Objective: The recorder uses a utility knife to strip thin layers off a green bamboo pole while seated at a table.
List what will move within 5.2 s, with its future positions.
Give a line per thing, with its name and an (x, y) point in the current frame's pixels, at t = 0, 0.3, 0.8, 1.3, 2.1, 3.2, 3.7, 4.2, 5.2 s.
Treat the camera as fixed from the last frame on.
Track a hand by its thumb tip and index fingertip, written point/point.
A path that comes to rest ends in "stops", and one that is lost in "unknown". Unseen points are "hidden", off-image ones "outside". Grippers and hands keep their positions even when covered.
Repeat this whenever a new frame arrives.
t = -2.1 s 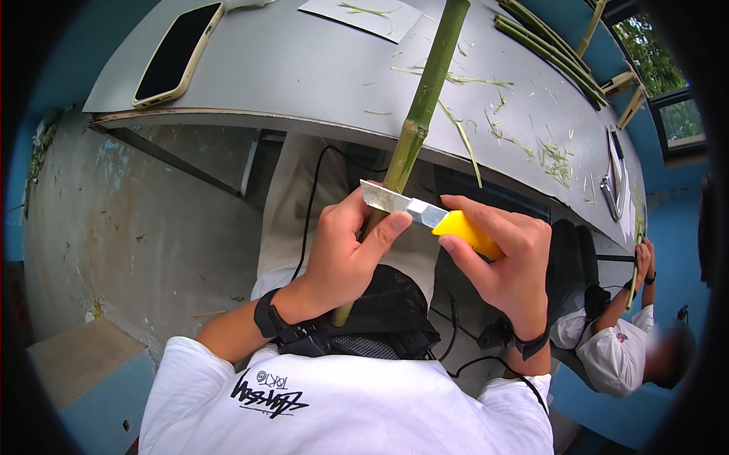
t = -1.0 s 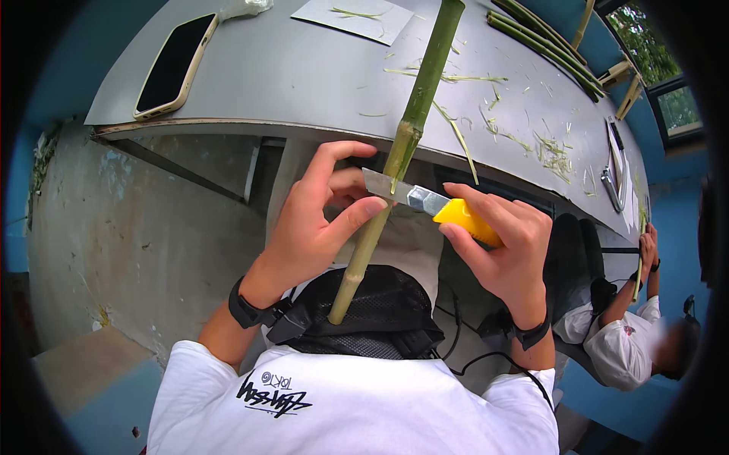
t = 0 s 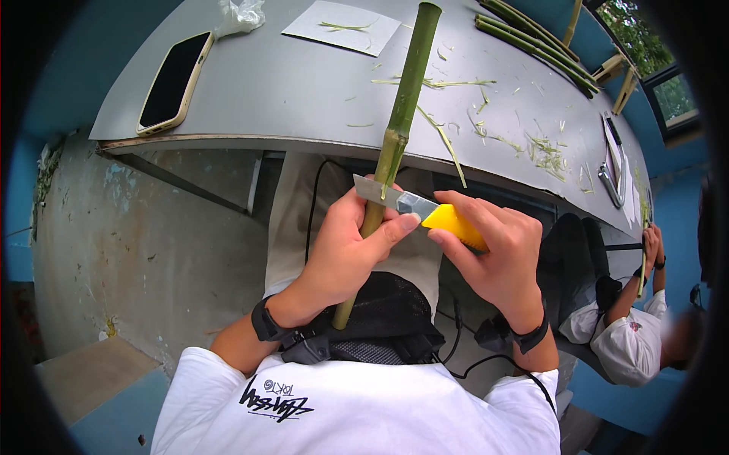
yellow utility knife: (436, 216) (438, 218) (449, 222) (491, 188) (435, 212) (433, 226) (432, 216) (433, 212) (443, 210)
left hand: (414, 217)/(402, 201) (413, 220)/(401, 200) (416, 231)/(403, 206) (407, 228)/(401, 208) (410, 235)/(401, 202) (412, 233)/(403, 200) (409, 222)/(400, 199) (416, 211)/(392, 219) (427, 216)/(414, 194)
right hand: (432, 233)/(445, 196) (445, 244)/(460, 205) (472, 225)/(467, 212) (498, 201)/(482, 214) (444, 236)/(446, 195) (445, 248)/(439, 200) (442, 237)/(442, 191) (442, 234)/(440, 186) (446, 235)/(440, 184)

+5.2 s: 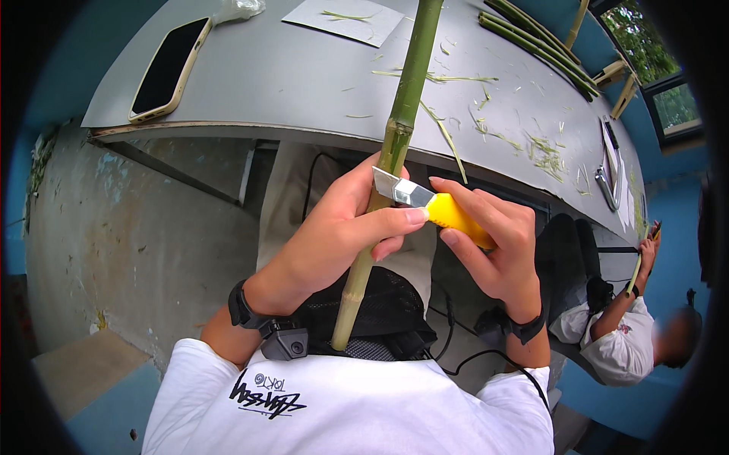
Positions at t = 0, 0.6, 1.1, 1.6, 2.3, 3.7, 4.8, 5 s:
green bamboo pole: (391, 162) (384, 169) (385, 168) (378, 170) (385, 162) (383, 164) (376, 161) (377, 160)
yellow utility knife: (439, 207) (424, 214) (426, 211) (433, 181) (430, 199) (437, 200) (433, 182) (436, 179)
left hand: (423, 212)/(410, 189) (404, 214)/(407, 180) (405, 212)/(398, 195) (408, 177)/(381, 219) (405, 197)/(407, 178) (403, 198)/(404, 173) (404, 162)/(393, 196) (403, 153)/(379, 203)
right hand: (441, 232)/(436, 180) (435, 239)/(428, 185) (437, 232)/(430, 179) (442, 203)/(440, 150) (442, 224)/(437, 169) (446, 223)/(444, 173) (445, 205)/(445, 153) (450, 200)/(451, 149)

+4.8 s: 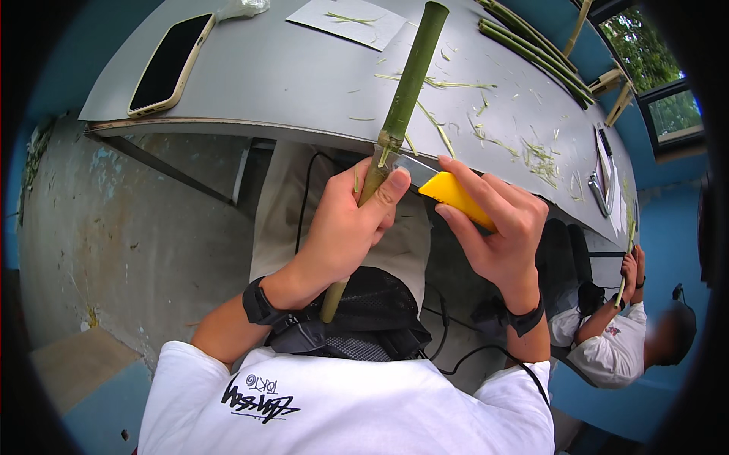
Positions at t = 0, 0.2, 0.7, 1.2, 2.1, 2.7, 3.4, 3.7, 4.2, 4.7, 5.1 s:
green bamboo pole: (380, 164) (381, 163) (384, 166) (390, 174) (394, 174) (393, 170) (393, 168) (401, 179) stops
yellow utility knife: (435, 185) (437, 183) (444, 193) (428, 215) (431, 216) (442, 201) (441, 200) (450, 207) (444, 206) stops
left hand: (409, 166)/(395, 198) (408, 156)/(381, 205) (423, 195)/(401, 193) (409, 229)/(407, 188) (409, 210)/(408, 200) (419, 190)/(397, 214) (418, 183)/(408, 188) (425, 191)/(413, 194) (419, 189)/(418, 187) (418, 193)/(414, 193) (424, 191)/(407, 204)
right hand: (445, 208)/(448, 158) (451, 204)/(454, 155) (446, 216)/(453, 168) (439, 234)/(434, 189) (440, 237)/(440, 187) (449, 221)/(455, 173) (444, 221)/(449, 172) (452, 225)/(459, 177) stops

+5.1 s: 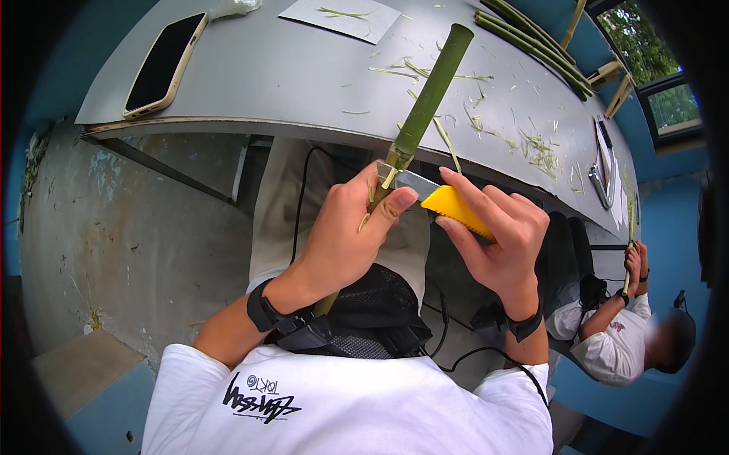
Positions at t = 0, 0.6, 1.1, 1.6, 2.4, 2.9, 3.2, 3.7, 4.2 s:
green bamboo pole: (392, 171) (385, 171) (380, 167) (390, 169) (370, 174) (370, 166) (379, 177) stops
yellow utility knife: (437, 199) (435, 196) (435, 195) (436, 201) (420, 194) (427, 186) (430, 197) stops
left hand: (415, 184)/(400, 199) (415, 175)/(381, 212) (410, 177)/(393, 209) (407, 197)/(406, 180) (395, 190)/(389, 194) (398, 183)/(385, 204) (406, 192)/(403, 197) (404, 197)/(400, 178) (399, 183)/(407, 171)
right hand: (442, 217)/(447, 168) (435, 216)/(449, 166) (424, 219)/(446, 168) (437, 222)/(443, 177) (425, 216)/(427, 169) (425, 209)/(436, 161) (432, 218)/(437, 168) stops

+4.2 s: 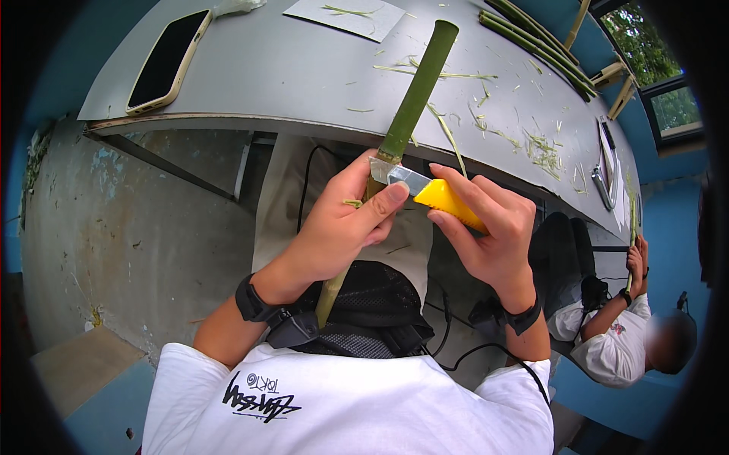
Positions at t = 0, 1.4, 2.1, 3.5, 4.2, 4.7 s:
green bamboo pole: (382, 172) (385, 175) (381, 181) (378, 182) (378, 177) (376, 187)
left hand: (404, 181)/(412, 170) (406, 182)/(400, 192) (404, 191)/(401, 187) (399, 193)/(400, 188) (401, 181)/(395, 201) (376, 192)/(396, 176)

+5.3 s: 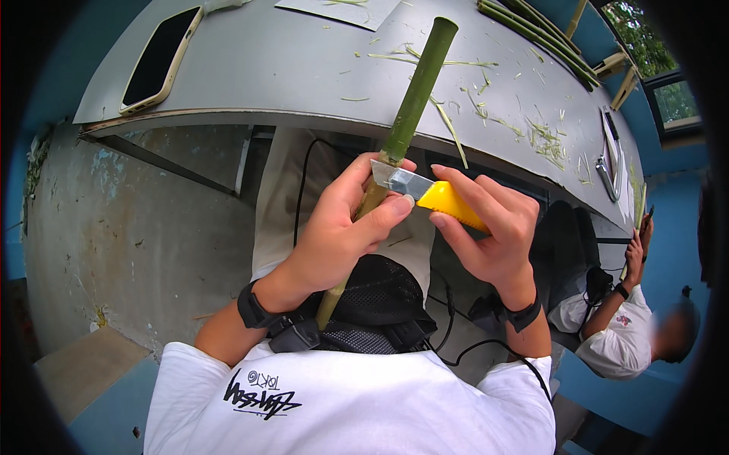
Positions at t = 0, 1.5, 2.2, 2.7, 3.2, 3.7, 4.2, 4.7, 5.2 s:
green bamboo pole: (383, 176) (380, 177) (384, 174) (378, 174) (385, 175) (380, 177) (369, 170) (383, 174) (381, 174)
yellow utility knife: (433, 195) (428, 196) (430, 199) (429, 195) (433, 196) (428, 197) (469, 171) (430, 197) (430, 192)
left hand: (404, 198)/(409, 169) (408, 188)/(396, 187) (413, 187)/(402, 187) (415, 194)/(399, 189) (411, 192)/(402, 189) (408, 190)/(389, 194) (400, 182)/(384, 193) (395, 200)/(403, 176) (415, 197)/(406, 182)
right hand: (433, 215)/(438, 167) (430, 213)/(437, 166) (429, 215)/(442, 171) (426, 215)/(446, 185) (432, 218)/(451, 189) (423, 220)/(446, 192) (447, 191)/(476, 171) (428, 220)/(441, 182) (425, 212)/(438, 177)

